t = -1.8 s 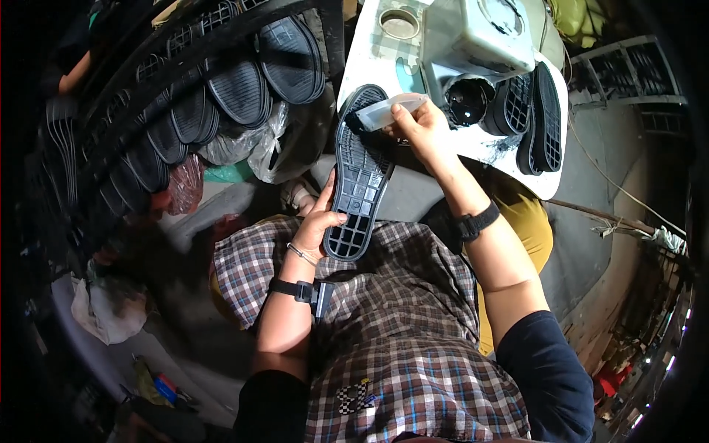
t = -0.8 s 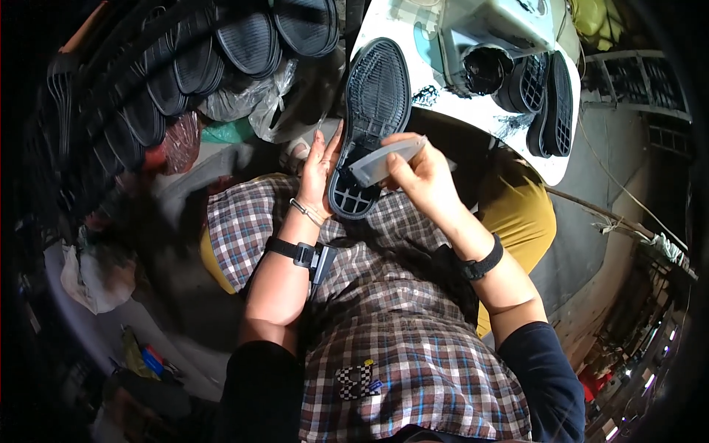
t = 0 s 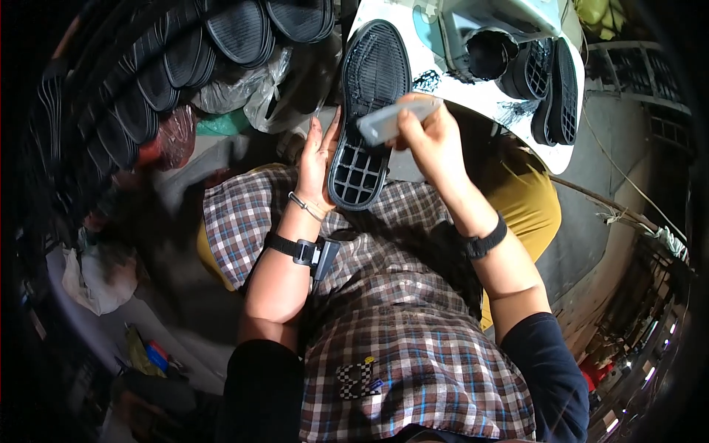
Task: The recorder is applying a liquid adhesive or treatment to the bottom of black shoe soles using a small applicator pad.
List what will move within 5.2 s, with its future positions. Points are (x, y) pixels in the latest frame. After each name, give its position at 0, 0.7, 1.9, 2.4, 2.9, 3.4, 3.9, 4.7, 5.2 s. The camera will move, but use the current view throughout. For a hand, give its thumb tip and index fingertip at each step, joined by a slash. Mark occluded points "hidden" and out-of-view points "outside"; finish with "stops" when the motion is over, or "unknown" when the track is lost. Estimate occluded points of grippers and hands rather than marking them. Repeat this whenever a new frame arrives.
black shoe sole: (368, 115) (363, 121) (374, 113) (368, 122) (375, 127) (381, 125) (384, 126) (386, 129) (302, 76)
white applicator brush with black tip: (392, 121) (385, 82) (393, 168) (406, 101) (389, 69) (401, 46) (398, 44) (409, 44) (499, 65)
left hand: (310, 119)/(350, 106) (306, 124)/(348, 109) (326, 113)/(367, 110) (332, 134)/(364, 129) (340, 143)/(364, 116) (342, 151)/(369, 118) (349, 151)/(373, 117) (352, 137)/(395, 137) (321, 118)/(345, 72)
right hand: (399, 114)/(398, 103) (398, 66)/(396, 61) (397, 162)/(392, 149) (424, 112)/(408, 95) (424, 80)/(393, 57) (426, 68)/(398, 44) (427, 60)/(400, 43) (428, 51)/(423, 44) (506, 71)/(506, 62)

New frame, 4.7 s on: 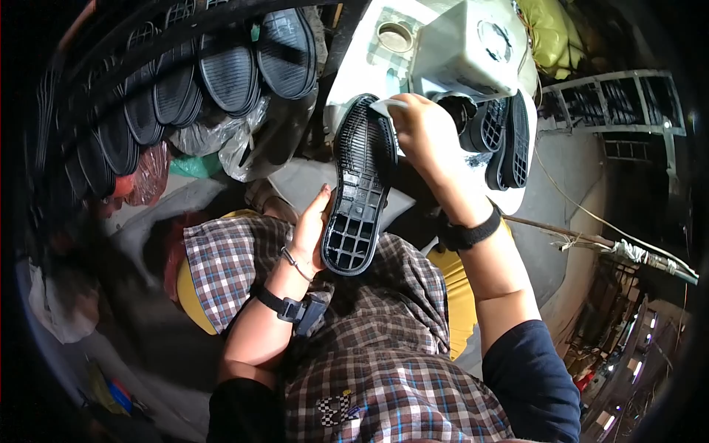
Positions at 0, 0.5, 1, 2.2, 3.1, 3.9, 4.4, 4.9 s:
black shoe sole: (360, 183) (296, 133) (299, 112) (313, 136) (317, 161) (302, 141) (307, 148) (308, 155)
white applicator brush with black tip: (387, 106) (463, 125) (469, 131) (467, 143) (431, 118) (304, 191) (314, 172) (325, 171)
left hand: (329, 189)/(367, 190) (311, 174)/(332, 132) (307, 147)/(314, 132) (283, 127)/(328, 128) (273, 106)/(326, 100) (246, 132)/(294, 125) (250, 139)/(294, 129) (296, 159)/(307, 129)
right hand: (403, 113)/(399, 106) (469, 130)/(470, 122) (477, 131)/(471, 130) (480, 146)/(474, 143) (463, 136)/(439, 119) (330, 209)/(313, 188) (339, 189)/(321, 166) (350, 186)/(335, 164)

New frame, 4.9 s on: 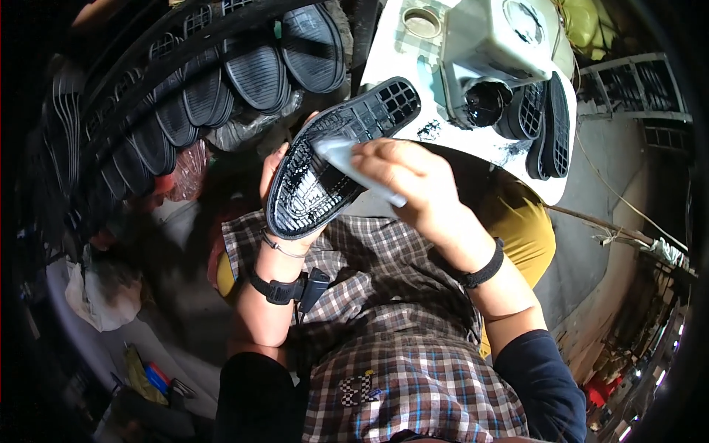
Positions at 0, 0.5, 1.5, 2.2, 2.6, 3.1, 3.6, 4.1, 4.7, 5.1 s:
black shoe sole: (336, 153) (336, 153) (329, 156) (331, 158) (340, 160) (344, 163) (340, 155) (339, 161) (343, 178) (423, 154)
white applicator brush with black tip: (354, 167) (402, 113) (403, 109) (394, 120) (423, 97) (405, 120) (321, 246) (415, 107) (462, 138) (514, 200)
left hand: (322, 159)/(334, 126) (286, 140)/(328, 126) (356, 182)/(327, 137) (343, 172)/(338, 130) (312, 159)/(345, 128) (292, 144)/(331, 118) (292, 143)/(333, 121) (290, 149)/(337, 123) (288, 157)/(346, 129) (363, 131)/(423, 130)
right hand: (381, 181)/(363, 161) (423, 136)/(408, 109) (423, 131)/(405, 106) (421, 130)/(407, 113) (439, 109)/(429, 96) (423, 132)/(411, 114) (353, 253)/(328, 238) (439, 123)/(418, 100) (475, 151)/(468, 138) (535, 208)/(507, 173)

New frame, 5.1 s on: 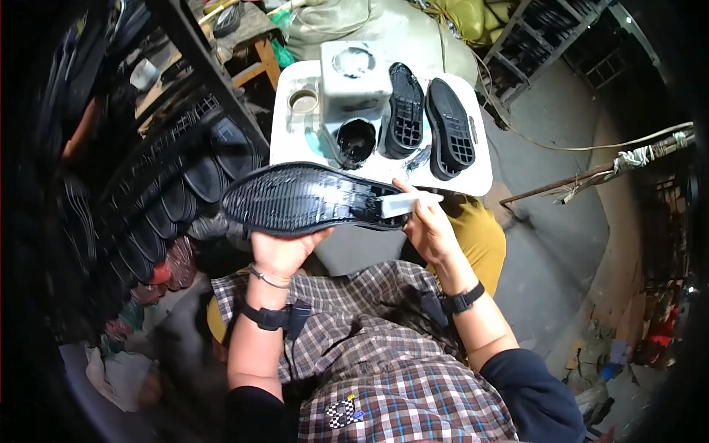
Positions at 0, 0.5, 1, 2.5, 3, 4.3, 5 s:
black shoe sole: (318, 199) (426, 121) (408, 110) stops
white applicator brush with black tip: (405, 203) (453, 188) (438, 150) (571, 245) (580, 253) (589, 278) (524, 226)
left hand: (264, 198)/(301, 182) (391, 78)/(421, 84) (360, 122)/(359, 111) (483, 305)/(530, 237) (477, 295)/(495, 207) (503, 270)/(519, 237) (420, 226)/(453, 202)
right hand: (420, 200)/(396, 185) (470, 185)/(454, 164) (453, 153)/(440, 144) (556, 229)/(565, 211) (564, 244)/(579, 257) (569, 246)/(580, 262) (514, 219)/(517, 222)

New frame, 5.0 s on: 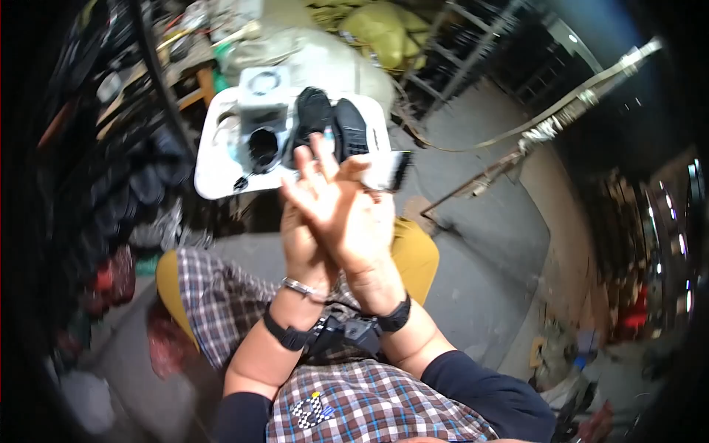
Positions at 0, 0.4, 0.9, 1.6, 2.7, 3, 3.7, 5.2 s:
black shoe sole: (351, 126) (351, 126) (351, 126) (357, 134) (260, 190) (196, 206) (214, 207) (220, 215)
white applicator brush with black tip: (383, 171) (300, 187) (348, 153) (386, 147) (354, 198) (283, 173) (291, 148) (234, 180)
left hand: (294, 182)/(322, 163) (267, 197)/(286, 173) (329, 215)/(336, 205) (357, 163)/(343, 156) (241, 204)/(271, 186) (183, 216)/(202, 201) (199, 221)/(215, 211) (200, 229)/(219, 220)
right hand: (378, 171)/(368, 161) (328, 183)/(305, 171) (364, 157)/(356, 154) (398, 150)/(389, 147) (369, 196)/(354, 188) (297, 170)/(296, 169) (290, 152)/(292, 145) (235, 176)/(239, 176)

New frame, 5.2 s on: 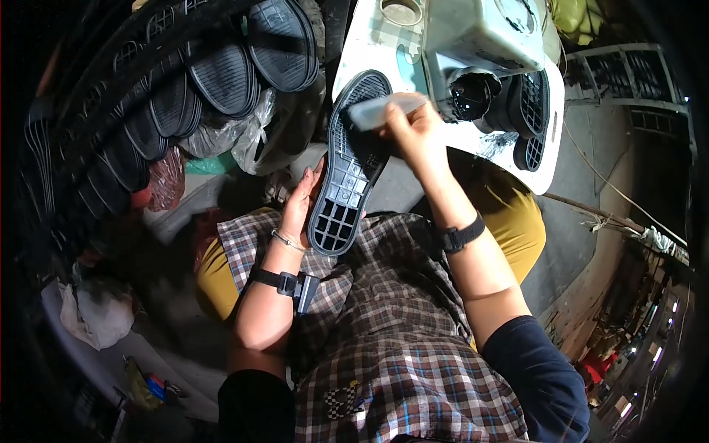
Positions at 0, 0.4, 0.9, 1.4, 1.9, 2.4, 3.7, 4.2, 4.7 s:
white applicator brush with black tip: (381, 111) (502, 107) (412, 127) (382, 157) (377, 188) (354, 226) (385, 192) (365, 225) (375, 205)
left hand: (305, 168)/(337, 157) (295, 165)/(330, 147) (291, 165)/(332, 146) (287, 165)/(331, 148) (286, 161)/(329, 144) (289, 156)/(331, 140) (295, 150)/(348, 139) (309, 149)/(352, 144) (299, 158)/(343, 149)
right hand: (388, 108)/(389, 105) (499, 110)/(502, 102) (432, 116)/(428, 107) (392, 144)/(390, 136) (375, 188)/(378, 173) (365, 213)/(368, 197) (390, 186)/(393, 169) (372, 223)/(366, 211) (405, 212)/(380, 203)

